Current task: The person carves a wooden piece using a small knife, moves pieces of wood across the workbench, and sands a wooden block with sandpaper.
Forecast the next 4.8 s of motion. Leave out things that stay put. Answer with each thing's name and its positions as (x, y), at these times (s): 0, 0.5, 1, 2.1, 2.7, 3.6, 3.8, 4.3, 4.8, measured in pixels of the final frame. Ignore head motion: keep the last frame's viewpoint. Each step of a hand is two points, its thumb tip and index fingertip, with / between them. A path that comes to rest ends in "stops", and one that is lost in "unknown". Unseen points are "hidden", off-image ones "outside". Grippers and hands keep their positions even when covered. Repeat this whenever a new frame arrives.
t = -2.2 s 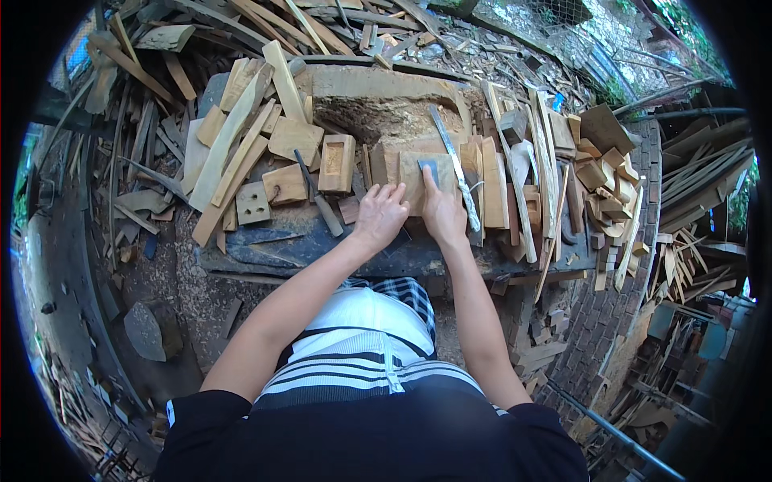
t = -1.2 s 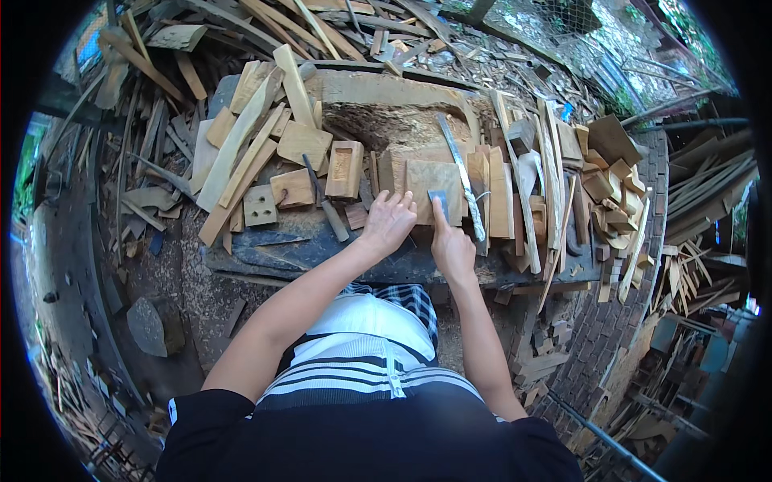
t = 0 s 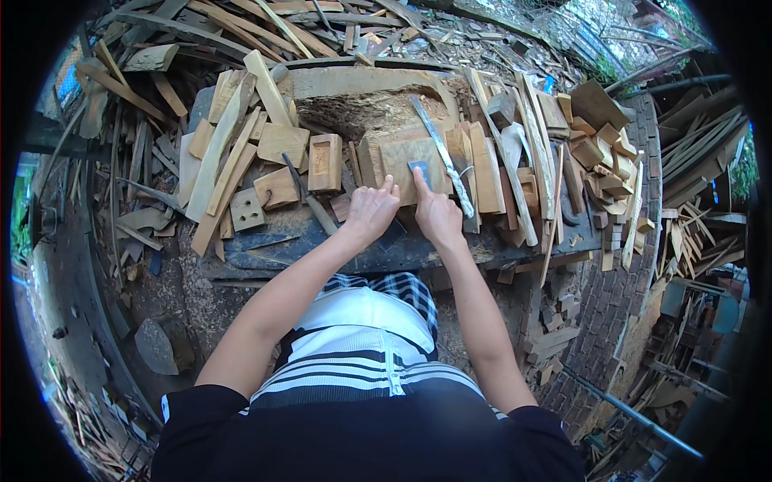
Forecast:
small blue-gray sandpaper piece: (419, 172) (419, 166) (417, 176) (406, 164) (405, 179) (403, 177) (400, 157) (398, 165) (412, 179)
right hand: (426, 201)/(421, 172) (425, 191)/(418, 162) (420, 200)/(414, 172) (410, 191)/(406, 162) (407, 200)/(401, 173) (411, 202)/(400, 174) (404, 180)/(395, 155) (402, 188)/(393, 161) (420, 200)/(408, 172)

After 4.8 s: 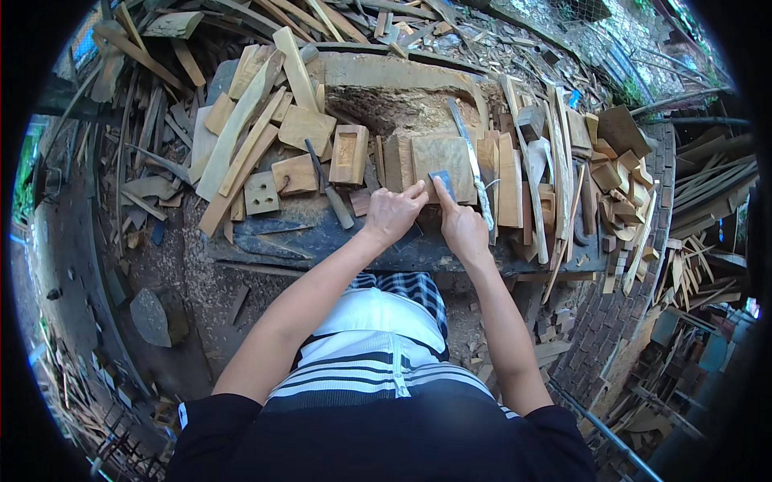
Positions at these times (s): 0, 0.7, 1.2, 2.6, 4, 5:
small blue-gray sandpaper piece: (440, 182) (448, 149) (452, 162) (467, 175) (449, 175) (438, 154)
left hand: (417, 204)/(420, 196) (425, 200)/(423, 194) (427, 195)/(428, 185) (425, 199)/(426, 185) (422, 198)/(428, 181) (422, 204)/(425, 193)
right hand: (446, 205)/(437, 175) (451, 173)/(446, 145) (458, 187)/(449, 158) (470, 197)/(465, 170) (455, 196)/(446, 167) (441, 182)/(434, 151)

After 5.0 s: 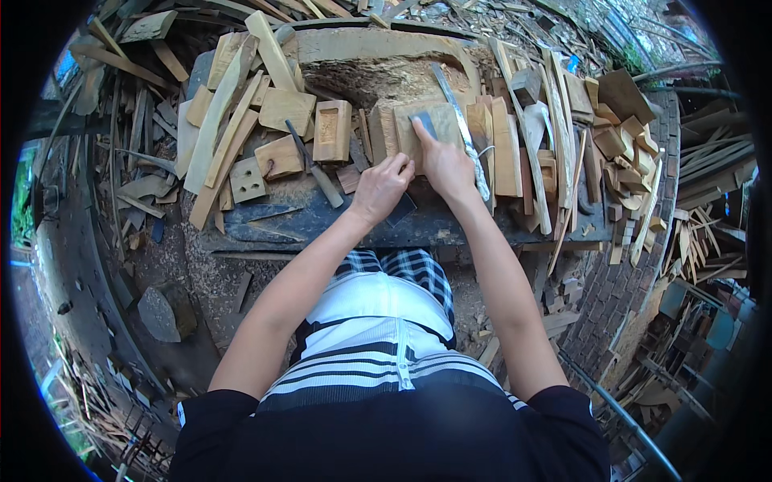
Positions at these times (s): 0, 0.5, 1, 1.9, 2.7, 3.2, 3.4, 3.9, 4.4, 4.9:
small blue-gray sandpaper piece: (422, 124) (416, 119) (415, 119) (430, 136) (442, 169) (434, 157) (436, 124) (426, 121) (423, 158) (428, 168)
left hand: (409, 178)/(410, 166) (405, 178)/(410, 168) (404, 180)/(410, 172) (415, 171)/(409, 168) (406, 183)/(406, 140) (396, 173)/(403, 146) (406, 176)/(413, 149) (402, 175)/(410, 153) (401, 183)/(407, 165) (403, 181)/(403, 168)
right hand: (428, 153)/(418, 121) (420, 150)/(412, 121) (424, 146)/(411, 117) (436, 158)/(427, 131) (448, 196)/(446, 171) (444, 189)/(439, 159) (444, 153)/(441, 125) (428, 145)/(429, 119) (426, 180)/(425, 156) (430, 187)/(428, 163)

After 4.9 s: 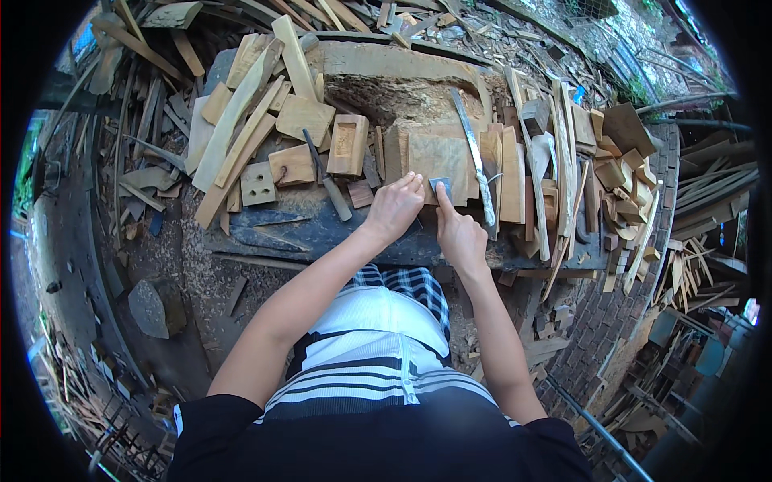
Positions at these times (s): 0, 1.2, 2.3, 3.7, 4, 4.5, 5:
small blue-gray sandpaper piece: (442, 188) (438, 157) (428, 144) (461, 175) (468, 151) (468, 154) (467, 159)
right hand: (442, 207)/(441, 184) (435, 177)/(437, 152) (425, 164)/(424, 141) (459, 194)/(460, 172) (465, 169)/(467, 148) stops

